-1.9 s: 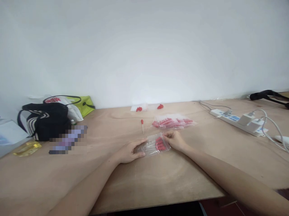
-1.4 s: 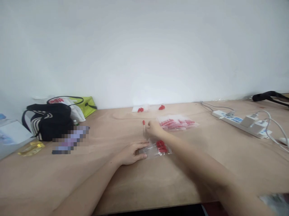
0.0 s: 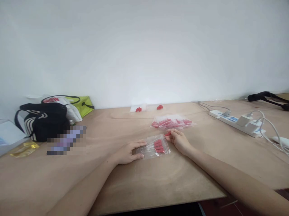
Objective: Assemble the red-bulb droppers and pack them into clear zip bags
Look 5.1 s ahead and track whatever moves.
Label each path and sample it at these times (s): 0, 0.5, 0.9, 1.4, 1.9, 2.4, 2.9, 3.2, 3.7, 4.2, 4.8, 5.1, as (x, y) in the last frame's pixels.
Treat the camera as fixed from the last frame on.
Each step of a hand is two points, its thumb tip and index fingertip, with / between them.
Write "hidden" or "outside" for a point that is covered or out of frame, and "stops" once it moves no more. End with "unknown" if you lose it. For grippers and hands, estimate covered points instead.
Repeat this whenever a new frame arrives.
red-bulb dropper: (164, 137) (154, 140) hidden hidden hidden hidden hidden hidden hidden hidden hidden hidden
clear zip bag of droppers: (154, 147) (153, 146) (152, 146) (153, 146) (153, 149) (151, 146) (152, 148) (153, 150) (152, 150) (153, 149) (147, 146) (146, 143)
left hand: (143, 157)/(148, 144) (143, 157)/(148, 143) (143, 157)/(148, 143) (143, 157)/(149, 148) (142, 158)/(148, 150) (142, 158)/(148, 146) (141, 160)/(147, 151) (142, 154)/(149, 151) (143, 157)/(149, 152) (143, 157)/(149, 150) (141, 147)/(142, 135) (147, 154)/(149, 139)
right hand: (170, 131)/(169, 131) (162, 138)/(164, 136) (158, 139)/(159, 133) (158, 137)/(156, 135) (164, 143)/(161, 139) (159, 141)/(163, 139) (159, 141)/(159, 140) (160, 143)/(161, 142) (161, 150)/(160, 144) (159, 145)/(160, 140) (161, 156)/(155, 146) (154, 151)/(154, 148)

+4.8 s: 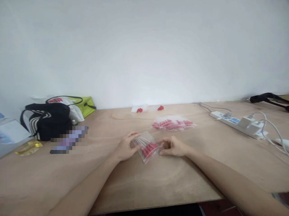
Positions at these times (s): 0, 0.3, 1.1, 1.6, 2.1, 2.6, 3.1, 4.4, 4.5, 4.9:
clear zip bag of droppers: (147, 146) (146, 144) (146, 135) (146, 135) (144, 134) (143, 131) (142, 131) (142, 134) (142, 133) (133, 130)
left hand: (142, 147)/(142, 136) (148, 154)/(150, 140) (140, 144)/(143, 143) (138, 143)/(140, 143) (138, 143)/(139, 142) (137, 138)/(139, 138) (137, 140)/(141, 139) (136, 143)/(138, 138) (140, 145)/(142, 134) (131, 137)/(137, 133)
right hand: (161, 156)/(156, 146) (155, 151)/(154, 148) (155, 139)/(153, 139) (157, 138)/(156, 139) (155, 138)/(153, 138) (152, 135)/(152, 136) (141, 138)/(143, 139) (151, 140)/(156, 137) (157, 139)/(157, 133) (172, 124)/(169, 123)

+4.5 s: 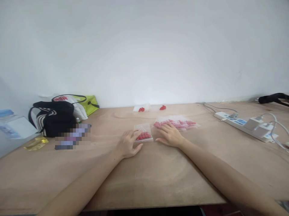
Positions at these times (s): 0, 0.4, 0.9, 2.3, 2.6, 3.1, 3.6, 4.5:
clear zip bag of droppers: (143, 133) (135, 129) (127, 130) stops
clear zip bag of droppers: hidden (164, 123) (153, 129) (147, 130) (147, 129) (146, 129) (144, 129) (135, 128)
clear zip bag of droppers: hidden hidden hidden hidden hidden hidden (162, 124) (154, 134)
left hand: (141, 144)/(143, 134) (132, 136)/(138, 132) (143, 138)/(146, 129) (142, 137)/(145, 137) (142, 137)/(145, 138) (141, 136)/(143, 138) (136, 134)/(140, 135) (156, 143)/(157, 138)
right hand: (158, 139)/(159, 133) (173, 124)/(171, 123) (160, 131)/(159, 132) (150, 137)/(149, 137) (146, 138)/(148, 140) (153, 134)/(153, 135) (154, 135)/(157, 133) (159, 141)/(159, 140)

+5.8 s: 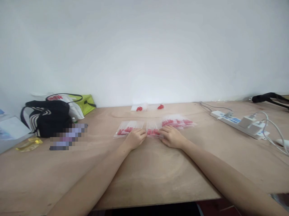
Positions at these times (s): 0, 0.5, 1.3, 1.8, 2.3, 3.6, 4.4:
clear zip bag of droppers: (153, 130) (153, 129) (151, 129) (151, 128) (152, 127) (133, 128) (132, 128)
clear zip bag of droppers: hidden hidden hidden hidden hidden (166, 124) (153, 126)
left hand: (146, 136)/(146, 137) (145, 134)/(145, 136) (148, 135)/(147, 137) (148, 135)/(149, 136) (144, 134)/(147, 136) (137, 137)/(136, 130) (147, 133)/(148, 134)
right hand: (161, 139)/(157, 134) (163, 134)/(164, 137) (157, 133)/(157, 135) (152, 134)/(152, 136) (160, 132)/(158, 134) (171, 123)/(165, 123) (164, 130)/(162, 133)

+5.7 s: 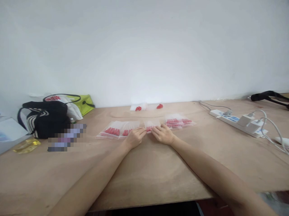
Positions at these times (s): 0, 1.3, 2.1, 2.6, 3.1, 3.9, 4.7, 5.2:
clear zip bag of droppers: (152, 126) (120, 128) (122, 129) (122, 129) (122, 129) (122, 129) (122, 129) hidden
clear zip bag of droppers: hidden (172, 121) (154, 126) (153, 126) (150, 125) (152, 126) (144, 123) (122, 127)
left hand: (144, 133)/(148, 134) (126, 133)/(127, 131) (148, 134)/(149, 135) (147, 133)/(146, 135) (153, 134)/(153, 135) (147, 130)/(148, 132) (142, 125)/(142, 123) (124, 126)/(123, 124)
right hand: (153, 132)/(154, 134) (175, 123)/(173, 125) (160, 133)/(159, 132) (162, 131)/(165, 134) (157, 133)/(158, 135) (162, 130)/(161, 133) (163, 132)/(162, 129) (172, 125)/(170, 128)

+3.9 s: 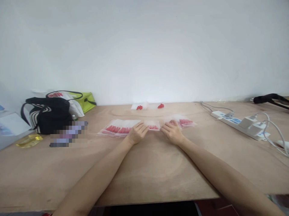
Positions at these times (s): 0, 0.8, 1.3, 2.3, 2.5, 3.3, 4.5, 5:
clear zip bag of droppers: (153, 125) (145, 122) (123, 126) (123, 125) (123, 125) (123, 125) (123, 125) hidden
clear zip bag of droppers: hidden (173, 121) (171, 123) (156, 126) (157, 126) (155, 125) (154, 128) (133, 119)
left hand: (148, 129)/(149, 130) (143, 123)/(143, 122) (125, 124)/(124, 123) (157, 138)/(157, 132) (153, 134)/(155, 133) (155, 133)/(156, 134) (150, 127)/(152, 126) (129, 121)/(131, 120)
right hand: (163, 130)/(162, 132) (163, 132)/(163, 128) (173, 124)/(171, 128) (165, 131)/(164, 133) (167, 129)/(166, 132) (162, 131)/(163, 133) (166, 132)/(164, 134) (185, 126)/(183, 123)

